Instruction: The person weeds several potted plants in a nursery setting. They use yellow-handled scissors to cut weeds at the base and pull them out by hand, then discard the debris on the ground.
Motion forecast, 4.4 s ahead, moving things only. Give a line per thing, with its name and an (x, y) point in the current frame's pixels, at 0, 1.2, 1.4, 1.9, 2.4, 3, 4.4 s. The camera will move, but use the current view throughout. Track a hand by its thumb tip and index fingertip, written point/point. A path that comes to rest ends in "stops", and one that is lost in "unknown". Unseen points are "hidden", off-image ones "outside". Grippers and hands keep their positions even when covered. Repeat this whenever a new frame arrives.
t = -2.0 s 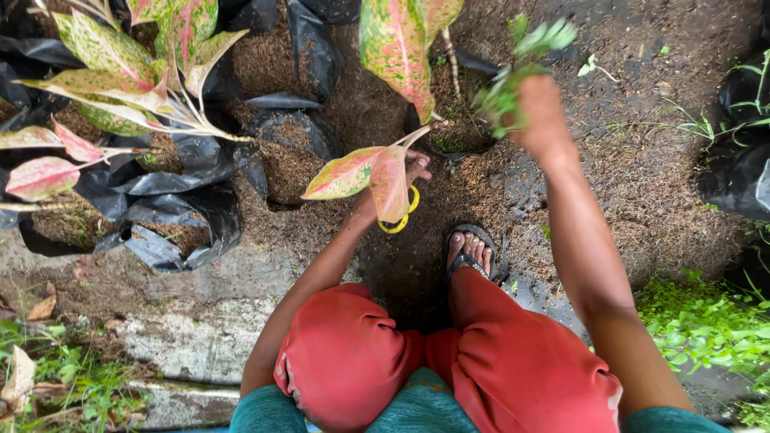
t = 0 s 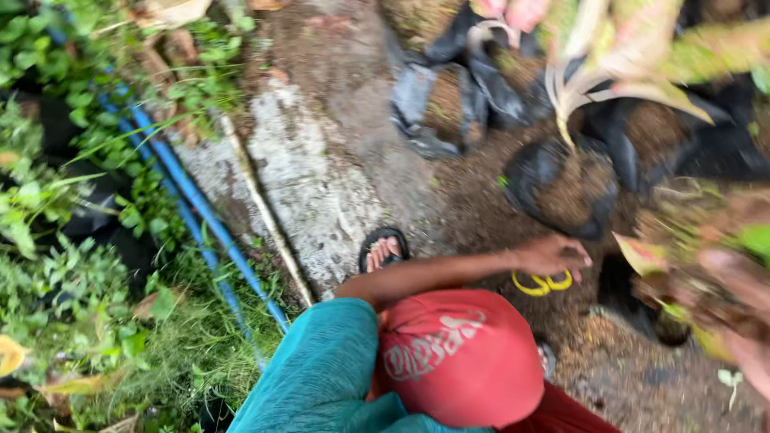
yellow-handled scissors: (544, 280) (617, 265) (622, 260) (667, 258) (639, 254) (622, 268) (571, 301)
black grow bag with large pink-green speckled plant: (644, 301) (729, 298) (724, 291) outside stops
black grow bag with small pale pink plant: hidden outside outside outside outside outside (617, 261)
small green weed sprig: hidden hidden hidden hidden outside outside (708, 310)
left hand: (591, 266)/(589, 267) (669, 282)/(682, 273) (692, 273)/(693, 267) (746, 271)/(712, 261) (709, 251)/(682, 246) (700, 258)/(676, 246) (622, 287)/(590, 289)
right hand: (701, 242)/(718, 213) (744, 344)/(725, 339) (748, 348)/(738, 340) outside outside outside (702, 316)/(711, 300)

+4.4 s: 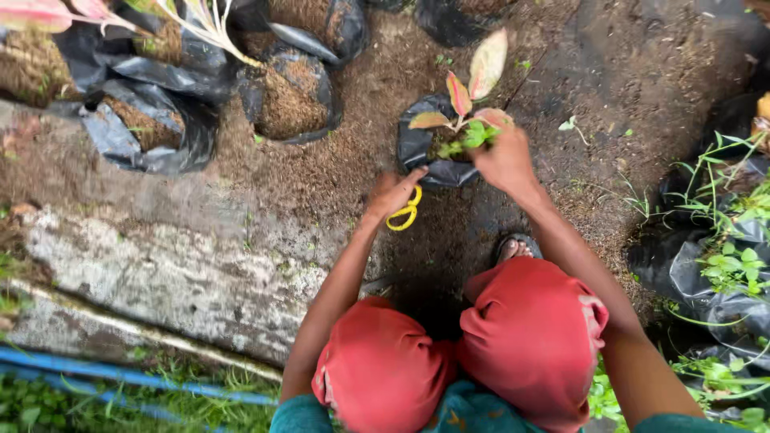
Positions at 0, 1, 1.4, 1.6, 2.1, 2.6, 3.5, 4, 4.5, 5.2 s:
yellow-handled scissors: (404, 207) (403, 207) (386, 158) (367, 123) (353, 206) (313, 229) (472, 181) (405, 220) (399, 223) (409, 216)
black grow bag with small pale pink plant: (442, 142) (435, 129) (419, 68) (376, 31) (399, 49) stops
small green weed sprig: (469, 138) (471, 115) (600, 117) (557, 145) (233, 158) hidden hidden hidden hidden hidden
black grow bag of weedy soil: (668, 265) (668, 265) (668, 265) (668, 265) hidden hidden (680, 253) (463, 159) (435, 143) (443, 142)
clump of long grass and leafy weeds: hidden hidden hidden hidden hidden hidden (751, 274) (481, 141) (449, 133) (468, 134)
left hand: (423, 166)/(412, 186) (408, 173)/(412, 185) (386, 122)/(391, 135) (362, 89)/(372, 94) (332, 166)/(350, 163) (294, 199)/(308, 189) (501, 142)/(503, 148) (419, 167)/(412, 162) (406, 182)/(391, 157) (431, 181)/(420, 157)
right hand: (474, 145)/(469, 128) (467, 127)/(462, 120) (551, 108)/(546, 109) (533, 141)/(526, 144) (232, 200)/(235, 179) (281, 206)/(273, 207) (684, 286)/(666, 270) (511, 198)/(506, 208) (454, 179)/(454, 152) (447, 173)/(438, 166)

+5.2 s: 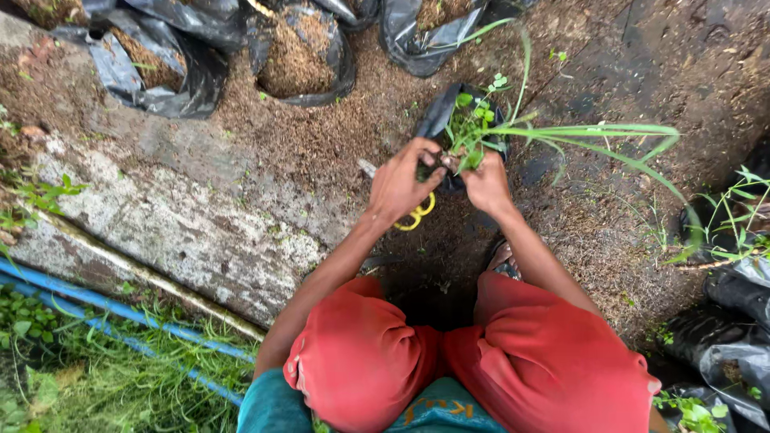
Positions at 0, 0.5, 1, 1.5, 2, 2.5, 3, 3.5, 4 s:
yellow-handled scissors: (409, 204) (409, 196) (401, 175) (414, 169) (416, 169) (401, 171) (416, 166) (419, 161) (395, 131)
black grow bag of weedy soil: (461, 135) (455, 139) (443, 137) (448, 137) (454, 136) (453, 134) (458, 137) (451, 136) (438, 137)
clump of long grass and leafy weeds: (487, 130) (513, 130) (452, 108) (502, 122) (490, 114) (457, 133) (503, 126) (476, 121) (485, 117)
left hand: (438, 173)/(431, 146) (436, 163)/(436, 149) (418, 139)/(417, 125) (448, 148)/(444, 116) (448, 151)/(442, 103) (428, 148)/(427, 114) (447, 153)/(445, 115) (449, 147)/(455, 122) (445, 142)/(460, 113)
right hand: (459, 167)/(450, 159) (487, 151)/(485, 145) (452, 148)/(443, 132) (489, 137)/(504, 108) (469, 131)/(478, 109) (458, 147)/(446, 131) (486, 138)/(490, 120) (494, 146)/(478, 135) (497, 149)/(481, 132)

